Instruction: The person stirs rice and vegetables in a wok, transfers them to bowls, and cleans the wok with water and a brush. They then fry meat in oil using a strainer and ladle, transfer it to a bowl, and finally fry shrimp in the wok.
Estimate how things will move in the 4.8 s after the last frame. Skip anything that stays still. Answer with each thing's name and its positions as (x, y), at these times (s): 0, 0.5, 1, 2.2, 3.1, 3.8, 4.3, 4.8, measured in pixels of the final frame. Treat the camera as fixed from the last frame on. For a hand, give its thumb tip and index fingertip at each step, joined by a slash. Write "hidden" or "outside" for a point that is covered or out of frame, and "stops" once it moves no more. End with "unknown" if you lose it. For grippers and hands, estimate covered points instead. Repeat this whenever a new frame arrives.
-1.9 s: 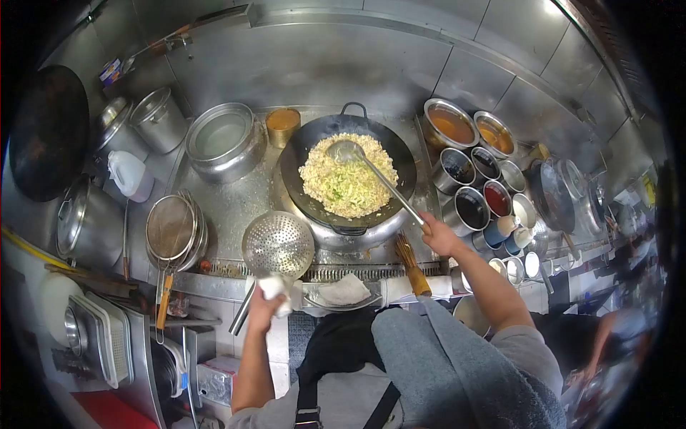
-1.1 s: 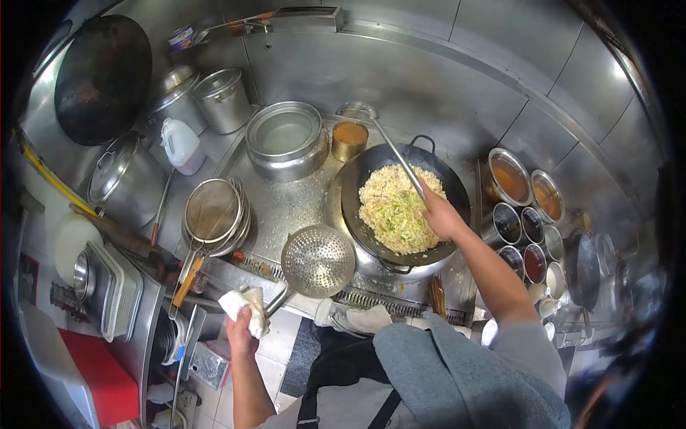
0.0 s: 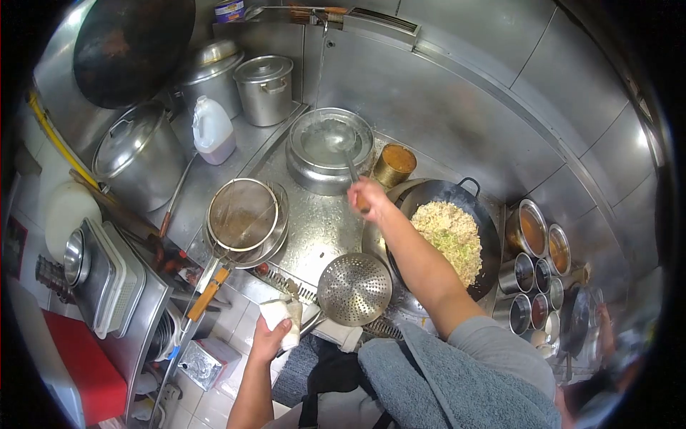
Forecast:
black wok: (450, 238) (450, 238) (450, 238) (450, 238) (451, 285) (448, 255) (453, 254) (450, 246)
long metal ladle with wooden handle: (350, 166) (387, 184) (355, 176) (494, 263) (504, 367) (484, 333) (485, 335) (500, 315)
folded white cloth: (282, 319) (286, 324) (291, 321) (404, 309) (436, 343) (423, 308) (425, 313) (430, 303)
fried rice with vegetables: (448, 238) (448, 238) (448, 238) (448, 238) (462, 290) (448, 260) (450, 262) (446, 253)
left hand: (288, 318)/(283, 301) (293, 322)/(288, 307) (297, 321)/(294, 308) (405, 294)/(412, 305) (447, 322)/(452, 321) (430, 302)/(431, 303) (433, 304)/(434, 305) (436, 294)/(435, 295)
right hand: (353, 184)/(352, 176) (411, 209)/(400, 192) (352, 188)/(353, 177) (492, 326)/(507, 297) (515, 411)/(520, 384) (490, 386)/(492, 355) (496, 378)/(497, 354) (501, 372)/(514, 341)

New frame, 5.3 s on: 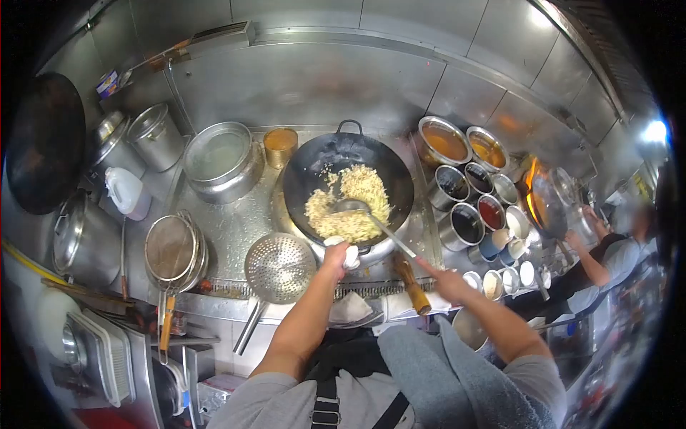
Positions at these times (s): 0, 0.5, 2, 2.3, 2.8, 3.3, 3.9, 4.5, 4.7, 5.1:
black wok: (348, 190) (353, 215) (340, 190) (339, 215) (349, 230) (348, 224) (337, 216) (339, 202) (348, 214) (352, 190)
long metal ladle with wooden handle: (388, 233) (415, 247) (358, 213) (392, 228) (406, 242) (404, 144) (400, 127) (361, 178) (351, 132) (377, 167)
folded white cloth: (343, 250) (338, 267) (336, 245) (330, 275) (331, 307) (328, 304) (319, 274) (332, 263) (333, 292) (345, 249)
fried rice with vegetables: (348, 205) (358, 230) (339, 198) (344, 218) (359, 174) (353, 200) (329, 223) (341, 217) (346, 201) (350, 194)
left hand: (347, 240)/(350, 240) (340, 254)/(344, 256) (342, 238)/(342, 236) (333, 266)/(334, 262) (340, 297)/(339, 290) (338, 294)/(338, 286) (324, 266)/(327, 265) (337, 261)/(340, 261) (341, 288)/(341, 279) (350, 241)/(351, 239)
right hand: (438, 280)/(418, 254) (468, 299)/(449, 268) (400, 269)/(382, 234) (445, 287)/(429, 253) (440, 300)/(429, 273) (419, 83)/(420, 99) (413, 33)/(413, 62) (357, 106)/(362, 120) (299, 102)/(321, 108) (375, 126)/(378, 140)

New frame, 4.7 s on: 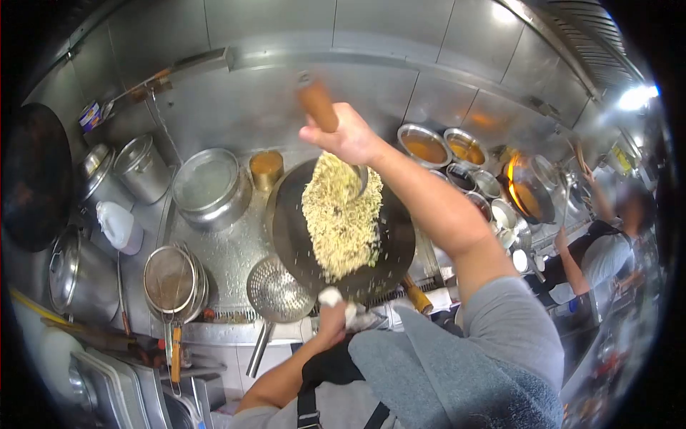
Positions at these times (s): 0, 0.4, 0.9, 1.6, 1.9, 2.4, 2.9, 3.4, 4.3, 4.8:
black wok: (343, 227) (343, 205) (346, 205) (346, 222) (340, 242) (338, 245) (344, 232) (339, 207) (341, 228) (341, 220)
long metal ladle with wooden handle: (345, 150) (367, 180) (379, 151) (398, 165) (407, 146) (410, 140) (406, 166) (404, 238) (401, 238) (405, 260)
folded white cloth: (338, 304) (343, 261) (345, 264) (345, 271) (338, 324) (343, 314) (342, 282) (340, 261) (327, 280) (340, 301)
fried rice with vegetables: (342, 214) (344, 208) (361, 207) (355, 244) (350, 224) (339, 236) (346, 233) (329, 206) (339, 216) (337, 198)
left hand: (346, 299)/(344, 290) (347, 253)/(348, 252) (349, 251)/(352, 257) (350, 261)/(350, 259) (346, 312)/(344, 305) (351, 306)/(346, 296) (346, 272)/(348, 272) (342, 255)/(342, 253) (328, 269)/(332, 270) (344, 296)/(340, 284)
right hand: (296, 127)/(314, 130) (361, 141)/(365, 154) (363, 136)/(368, 146) (419, 79)/(423, 95) (428, 70)/(431, 85) (436, 46)/(438, 62) (414, 75)/(423, 92) (444, 271)/(425, 265) (447, 285)/(432, 256) (407, 298)/(416, 263)

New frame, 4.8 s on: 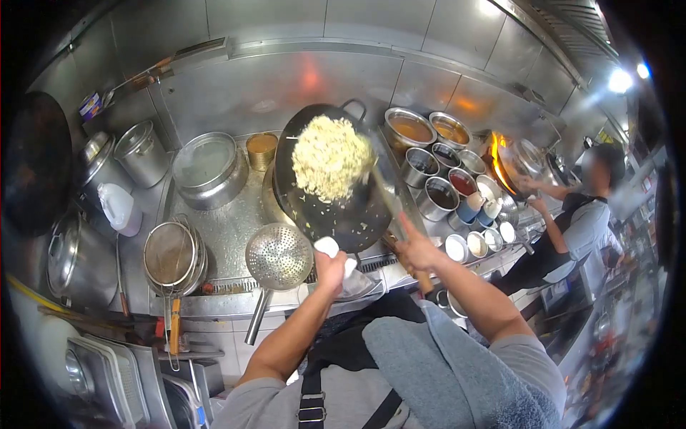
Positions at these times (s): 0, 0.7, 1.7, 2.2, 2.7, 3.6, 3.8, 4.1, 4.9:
black wok: (334, 178) (338, 170) (469, 309) outside outside (491, 378) (469, 378) (489, 379) (456, 401)
long metal ladle with wooden handle: (393, 209) (375, 203) (451, 376) outside outside outside outside outside (435, 424)
folded white cloth: (336, 254) (327, 226) (399, 299) outside outside (464, 356) (407, 357) (453, 381) (422, 394)
fried rice with vegetables: (330, 159) (343, 171) (474, 323) outside outside (481, 391) (505, 384) (469, 393) (474, 403)
left hand: (339, 249)/(335, 238) (331, 215)/(333, 219) (409, 302)/(409, 305) outside outside (469, 360)/(466, 363) (418, 365)/(424, 365) (467, 379)/(465, 383) (428, 399)/(428, 399)
right hand: (397, 244)/(403, 213) (379, 215)/(379, 214) (432, 382)/(432, 380) outside outside outside outside outside outside/(432, 426)

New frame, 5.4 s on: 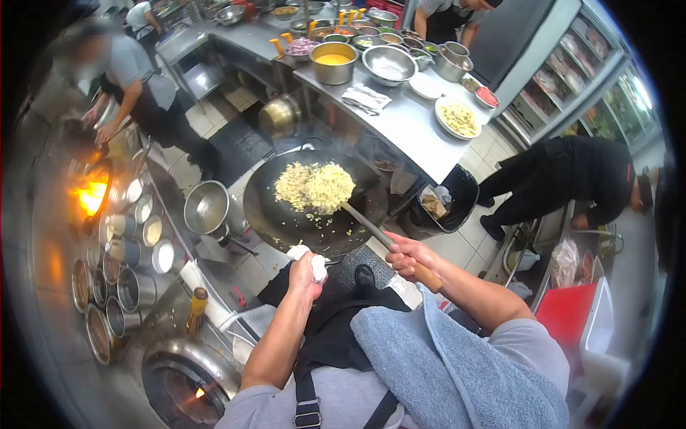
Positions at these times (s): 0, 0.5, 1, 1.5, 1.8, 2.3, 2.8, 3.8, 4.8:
black wok: (315, 204) (346, 147) (314, 163) (283, 135) (284, 158) (306, 199) (301, 218) (151, 290) (183, 400)
long metal ladle with wooden handle: (370, 226) (455, 126) (454, 95) (367, 160) (349, 138) (343, 230) (464, 153) (330, 141) (162, 422)
folded white cloth: (309, 260) (342, 203) (326, 210) (288, 183) (270, 214) (295, 246) (299, 258) (215, 350) (214, 392)
fried rice with vegetables: (314, 187) (370, 111) (347, 118) (316, 114) (279, 140) (288, 203) (440, 101) (489, 95) hidden
left hand: (314, 249)/(315, 250) (348, 191)/(348, 193) (331, 198)/(331, 201) (282, 169)/(291, 170) (268, 198)/(275, 202) (298, 236)/(301, 238) (297, 242)/(302, 244) (192, 340)/(201, 331) (203, 395)/(206, 388)
right hand: (393, 241)/(381, 229) (467, 144)/(460, 131) (458, 134)/(459, 111) (416, 197)/(398, 166) (387, 192)/(378, 152) (374, 250)/(362, 233) (479, 180)/(474, 160) (407, 170)/(369, 149) (166, 389)/(162, 393)

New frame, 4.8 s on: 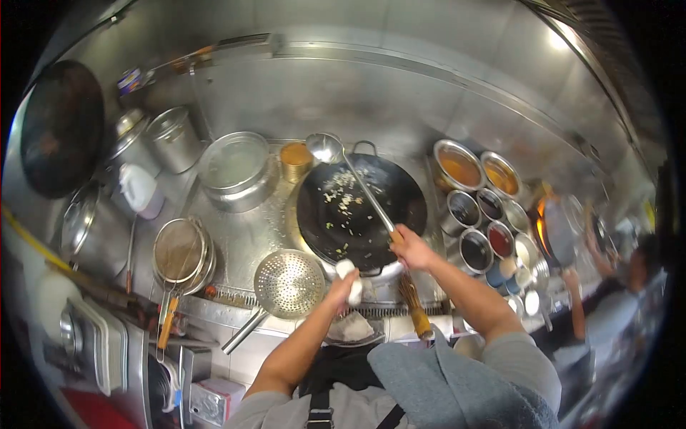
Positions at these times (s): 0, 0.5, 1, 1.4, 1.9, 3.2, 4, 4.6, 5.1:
long metal ladle with wooden handle: (368, 193) (308, 151) (242, 176) (306, 157) (440, 214) (245, 179) (299, 181) (373, 237) (348, 214)
folded white cloth: (349, 279) (280, 373) (253, 346) (256, 320) (280, 320) (294, 324) stops
bamboo wok brush: (415, 307) (415, 307) (415, 307) (415, 307) (415, 307) (415, 307) (415, 307) (415, 305) (403, 231)
left hand: (356, 268)/(359, 273) (278, 362)/(280, 361) (258, 339)/(258, 336) (263, 313)/(265, 311) (287, 326)/(282, 306) (204, 349)/(194, 337) (233, 299)/(234, 285) (382, 245)/(381, 234) (322, 165)/(316, 172)
right hand: (392, 245)/(390, 229) (335, 191)/(327, 165) (248, 172)/(247, 177) (332, 163)/(327, 168) (466, 243)/(459, 230) (245, 208)/(246, 195) (317, 188)/(318, 194) (414, 310)/(425, 288) (423, 246)/(421, 224)

